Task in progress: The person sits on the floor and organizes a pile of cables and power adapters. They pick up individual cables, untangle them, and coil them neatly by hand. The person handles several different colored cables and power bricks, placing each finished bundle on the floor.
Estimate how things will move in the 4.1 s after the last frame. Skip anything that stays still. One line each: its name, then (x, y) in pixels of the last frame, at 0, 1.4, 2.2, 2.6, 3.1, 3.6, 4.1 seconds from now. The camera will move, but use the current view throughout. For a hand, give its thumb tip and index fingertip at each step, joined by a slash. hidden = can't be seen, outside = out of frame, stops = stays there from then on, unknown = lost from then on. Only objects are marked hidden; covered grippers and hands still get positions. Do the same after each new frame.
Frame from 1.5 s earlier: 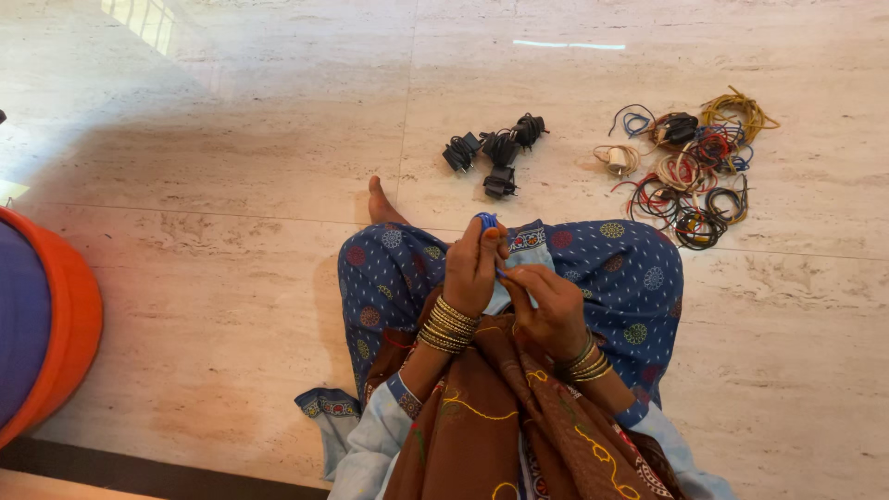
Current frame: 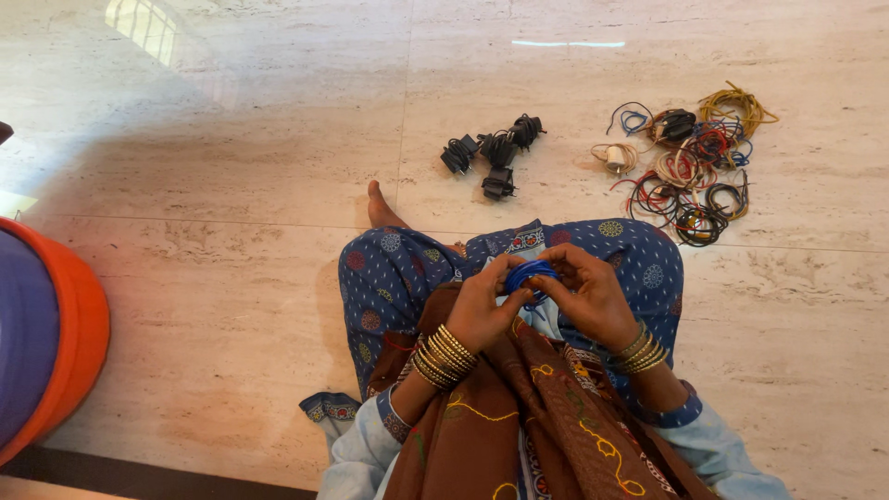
blue cable: (529, 276) (512, 286) (535, 282) (524, 276) (535, 276) (547, 284) (522, 293)
left hand: (531, 292)/(528, 266) (504, 277)/(501, 271) (526, 279)/(528, 269) (514, 268)/(523, 268) (535, 296)/(533, 272) (540, 297)/(537, 274) (517, 282)/(523, 268)
right hand: (539, 280)/(537, 261) (563, 267)/(559, 265) (590, 270)/(592, 264) (535, 307)/(524, 294) (538, 298)/(546, 290) (551, 282)/(570, 264) (576, 297)/(560, 281)

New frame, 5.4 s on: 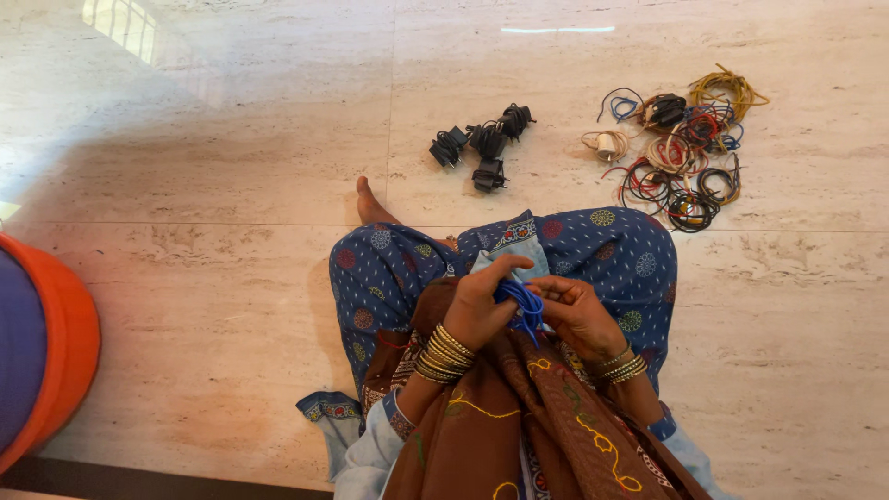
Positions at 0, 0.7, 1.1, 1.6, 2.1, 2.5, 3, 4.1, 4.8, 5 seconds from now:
blue cable: (522, 304) (537, 291) (517, 269) (518, 267) (523, 219) (525, 156) stops
white charger with cable: (606, 144) (606, 144) (606, 144) (606, 144) (606, 144) (606, 144) (606, 144) (544, 194) (516, 240) (505, 252)
left hand: (521, 297)/(527, 265) (525, 291)/(525, 274) (503, 262)/(498, 246) (507, 255)/(502, 250) (508, 231)/(497, 213) (506, 187)/(496, 189) (502, 186)/(492, 183) (523, 193)/(530, 189) (501, 215)/(515, 215) (504, 219)/(516, 223)
right hand: (539, 299)/(529, 287) (581, 269)/(580, 260) (583, 266)/(582, 252) (549, 265)/(554, 241) (540, 222)/(549, 200) (528, 151)/(535, 142) (546, 150)/(552, 147) (566, 190)/(566, 177) (570, 205)/(551, 201) (537, 218)/(532, 202)

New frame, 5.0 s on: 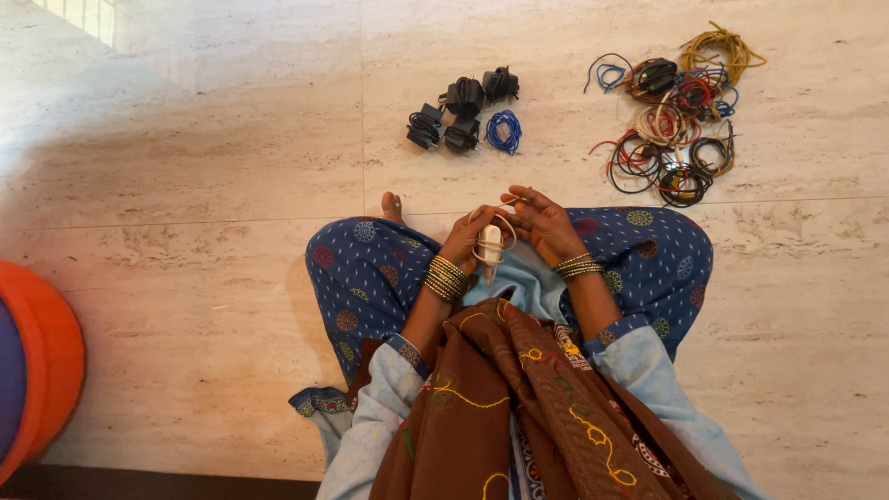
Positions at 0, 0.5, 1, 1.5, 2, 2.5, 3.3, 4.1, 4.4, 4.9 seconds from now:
white charger with cable: (492, 243) (512, 251) (519, 206) (509, 214) (509, 224) (499, 216) (509, 238) (523, 225) (519, 233) (498, 231)
left hand: (490, 207)/(503, 210) (490, 212)/(506, 214) (534, 247)/(512, 195) (495, 219)/(488, 221) (508, 207)/(514, 207) (544, 230)/(556, 213) (532, 246)/(521, 247) (524, 233)/(521, 227) (529, 243)/(509, 241) (504, 232)/(492, 238)
right hand: (525, 205)/(518, 187) (598, 180)/(603, 169) (609, 222)/(610, 208) (796, 261)/(804, 261) (604, 228)/(600, 211) (536, 238)/(539, 223) (631, 213)/(619, 212) (528, 239)/(528, 201) (531, 235)/(531, 229) (643, 203)/(639, 212)

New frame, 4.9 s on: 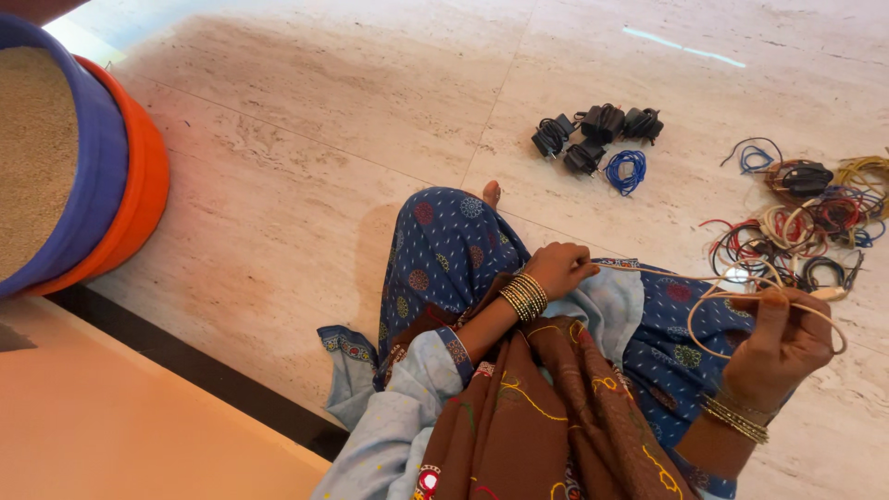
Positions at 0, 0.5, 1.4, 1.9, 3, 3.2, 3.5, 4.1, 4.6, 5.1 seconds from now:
white charger with cable: (597, 267) (593, 283) (485, 234) (437, 214) (621, 310) (614, 297) (619, 287) (640, 306) (642, 310) (623, 280)
left hand: (597, 270)/(581, 270) (588, 235)/(587, 253) (456, 192)/(471, 195) (382, 185)/(395, 180) (615, 317)/(631, 290) (612, 304)/(617, 279) (616, 291)/(621, 270) (625, 307)/(637, 280) (633, 313)/(645, 286) (615, 286)/(619, 258)
right hand: (777, 299)/(767, 305) (746, 287)/(742, 288) outside outside (696, 292)/(691, 275) (669, 296)/(676, 269) (616, 315)/(638, 281) (682, 315)/(680, 303) (652, 312)/(648, 297) (630, 336)/(629, 326)

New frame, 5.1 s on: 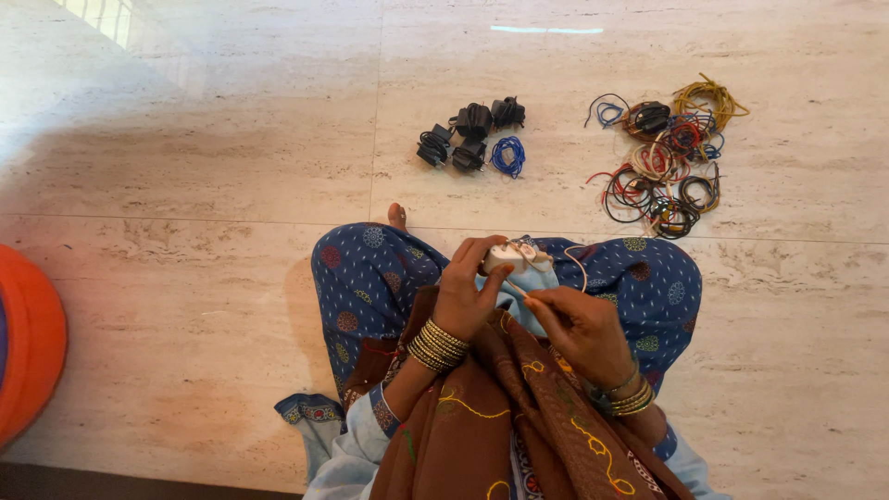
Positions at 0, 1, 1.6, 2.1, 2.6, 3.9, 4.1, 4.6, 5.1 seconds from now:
white charger with cable: (513, 257) (543, 289) (516, 260) (549, 302) (521, 267) (504, 250) (507, 258) (544, 293) (498, 249)
left hand: (509, 264)/(503, 239) (531, 295)/(539, 267) (512, 265)/(509, 236) (532, 310)/(541, 276) (518, 277)/(508, 247) (505, 261)/(495, 235) (504, 263)/(497, 235) (529, 297)/(537, 270) (490, 255)/(480, 235)
right hand: (532, 305)/(531, 296) (565, 267)/(558, 266) (539, 310)/(534, 300) (568, 270)/(561, 268) (522, 293)/(516, 292) (512, 316)/(506, 298) (528, 322)/(525, 312) (553, 256)/(546, 260) (513, 294)/(498, 287)

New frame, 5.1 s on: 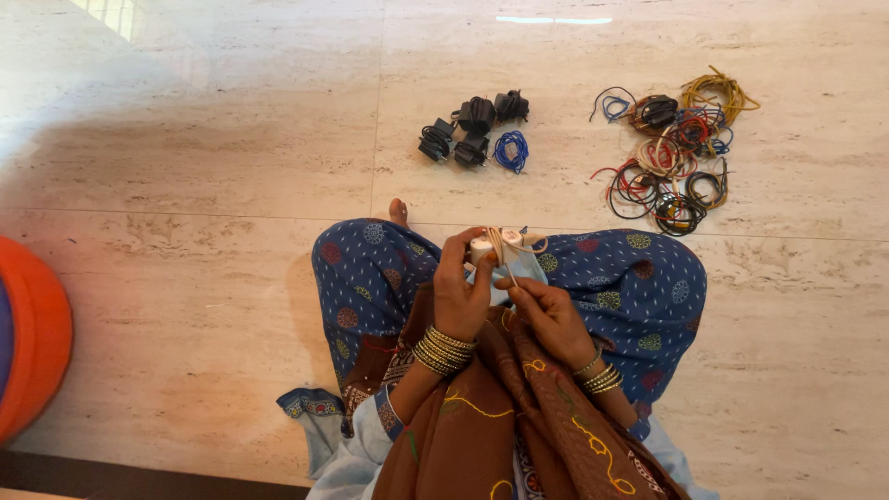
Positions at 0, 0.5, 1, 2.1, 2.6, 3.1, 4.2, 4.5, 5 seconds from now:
white charger with cable: (497, 247) (498, 255) (543, 297) (518, 271) (541, 292) (534, 284) (544, 283) (542, 278) (526, 281)
left hand: (488, 253)/(479, 233) (493, 252)/(487, 233) (529, 298)/(539, 275) (516, 273)/(506, 254) (535, 298)/(547, 264) (548, 307)/(544, 259) (527, 284)/(544, 256) (533, 293)/(538, 245) (511, 290)/(526, 248)
right hand: (512, 292)/(497, 285) (505, 324)/(499, 304) (562, 258)/(557, 255) (521, 308)/(522, 291) (550, 290)/(556, 279) (556, 289)/(557, 275) (569, 289)/(576, 255) (585, 288)/(594, 264) (585, 280)/(589, 259)

